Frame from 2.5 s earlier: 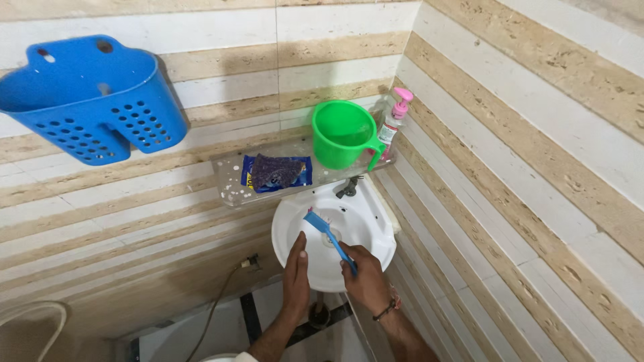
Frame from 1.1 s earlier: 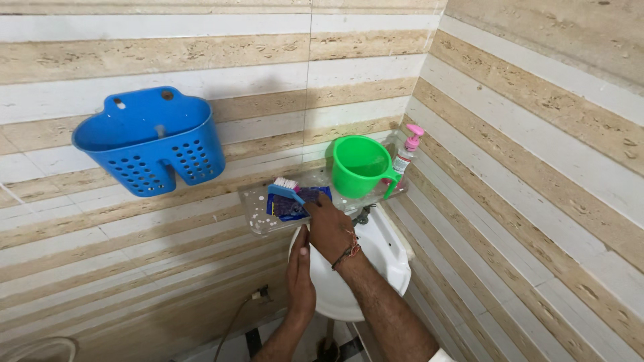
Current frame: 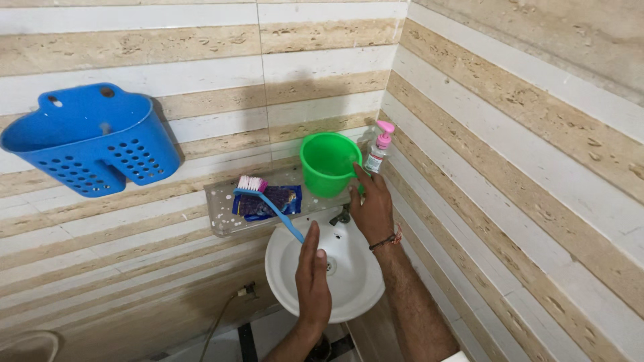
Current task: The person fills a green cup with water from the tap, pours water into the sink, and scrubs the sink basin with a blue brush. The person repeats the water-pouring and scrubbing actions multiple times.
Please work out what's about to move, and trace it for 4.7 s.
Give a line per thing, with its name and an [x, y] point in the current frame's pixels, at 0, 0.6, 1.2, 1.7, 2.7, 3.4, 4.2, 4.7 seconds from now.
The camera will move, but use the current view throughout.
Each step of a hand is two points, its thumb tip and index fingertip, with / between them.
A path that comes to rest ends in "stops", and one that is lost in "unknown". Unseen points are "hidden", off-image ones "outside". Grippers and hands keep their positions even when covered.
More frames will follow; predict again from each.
green plastic mug: [329, 165] [333, 173] [351, 227] [328, 257] stops
left hand: [320, 252]/[314, 226] [322, 256]/[310, 232] [328, 271]/[316, 247] [324, 276]/[305, 257] [321, 274]/[316, 256] [314, 267]/[306, 255] stops
right hand: [353, 190]/[354, 165] [363, 200]/[365, 180] [383, 255]/[385, 239] [350, 274]/[349, 259] [346, 269]/[348, 252] [350, 212]/[348, 207] [342, 213]/[344, 210] [347, 219]/[342, 214]

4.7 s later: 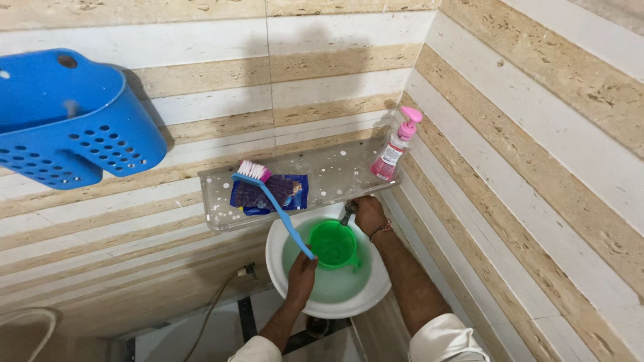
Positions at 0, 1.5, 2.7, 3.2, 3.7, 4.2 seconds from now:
left hand: [316, 257]/[308, 246] [313, 265]/[308, 252] [314, 268]/[309, 253] stops
right hand: [357, 207]/[352, 201] [362, 240]/[361, 222] [344, 268]/[352, 252] stops

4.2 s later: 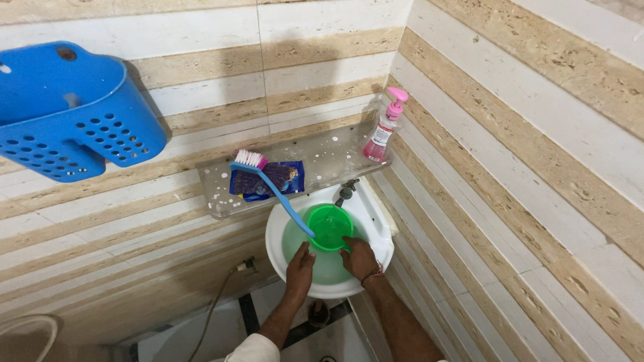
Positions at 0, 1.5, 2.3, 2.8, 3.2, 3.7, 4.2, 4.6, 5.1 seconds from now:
right hand: [341, 252]/[343, 237] [340, 252]/[342, 238] [341, 254]/[343, 235] [341, 251]/[353, 230] [342, 252]/[352, 226] [340, 250]/[351, 224] [335, 247]/[350, 227] [339, 238]/[349, 225] [349, 239]/[353, 230]

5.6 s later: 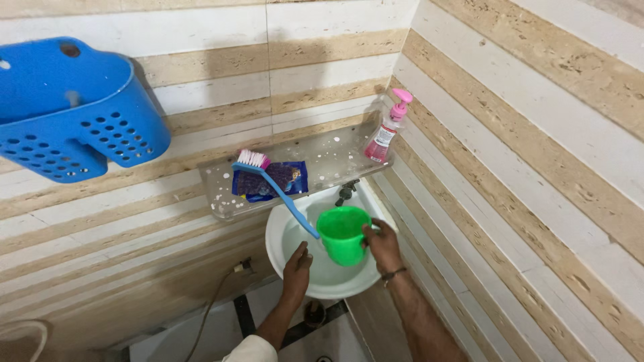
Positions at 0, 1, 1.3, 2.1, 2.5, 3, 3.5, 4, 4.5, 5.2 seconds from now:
green plastic mug: [344, 235] [384, 230] [385, 237] [403, 270] [396, 288] [361, 301] [343, 295] [317, 271] [322, 265] [330, 254]
left hand: [309, 254]/[305, 241] [312, 265]/[310, 252] [319, 270]/[316, 257] [322, 290]/[319, 275] [315, 300]/[314, 285] [296, 308]/[296, 292] [278, 305]/[281, 291] [272, 299]/[274, 286] [273, 291]/[277, 277] [280, 272]/[282, 259]
right hand: [364, 226]/[369, 221] [404, 219]/[408, 218] [408, 226]/[411, 220] [423, 258]/[427, 250] [416, 278]/[422, 266] [379, 290]/[384, 275] [360, 280]/[365, 266] [333, 253]/[341, 244] [332, 245]/[339, 238] [339, 235]/[349, 229]

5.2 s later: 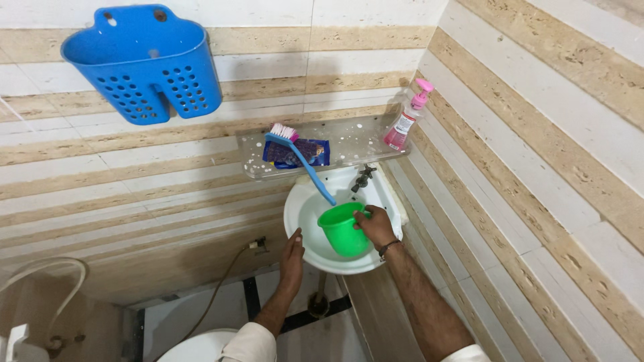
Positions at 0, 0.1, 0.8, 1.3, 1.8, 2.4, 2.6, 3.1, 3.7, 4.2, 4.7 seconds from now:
green plastic mug: [344, 229] [343, 227] [349, 232] [365, 207] [363, 225] [357, 236] [360, 232] [351, 242] [342, 229] [336, 223] [349, 216]
left hand: [297, 238]/[299, 228] [299, 238]/[301, 228] [304, 239]/[307, 230] [304, 241]/[306, 231] [308, 239]/[311, 229] [310, 241]/[311, 231] [309, 241]/[311, 231] [308, 233]/[311, 224] [298, 230]/[300, 222] [294, 229]/[297, 221] [293, 228]/[297, 220]
right hand: [355, 212]/[364, 209] [357, 208]/[364, 207] [365, 214]/[371, 213] [394, 193]/[392, 204] [384, 211]/[380, 213] [380, 214]/[381, 226] [383, 212]/[382, 223] [370, 224]/[368, 230] [362, 209]/[360, 217] [345, 221]/[349, 203] [357, 215]/[366, 197]

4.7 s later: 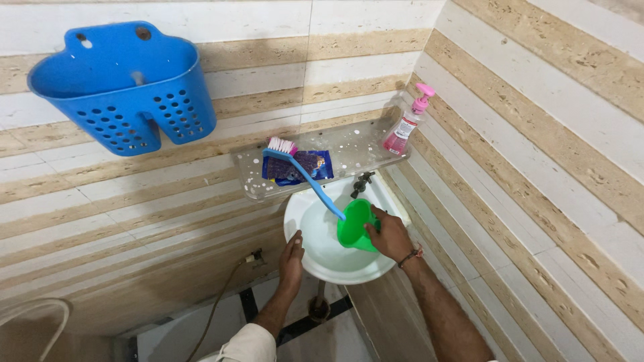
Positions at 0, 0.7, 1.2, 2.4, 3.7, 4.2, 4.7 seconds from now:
green plastic mug: [356, 225] [377, 206] [336, 234] [345, 219] stops
left hand: [297, 241]/[300, 231] [300, 242]/[304, 232] [298, 242]/[300, 233] [323, 233]/[323, 225] stops
right hand: [365, 225]/[372, 205] [373, 239]/[359, 216] [362, 227]/[362, 222] [360, 230]/[365, 215] [349, 238]/[362, 226] stops

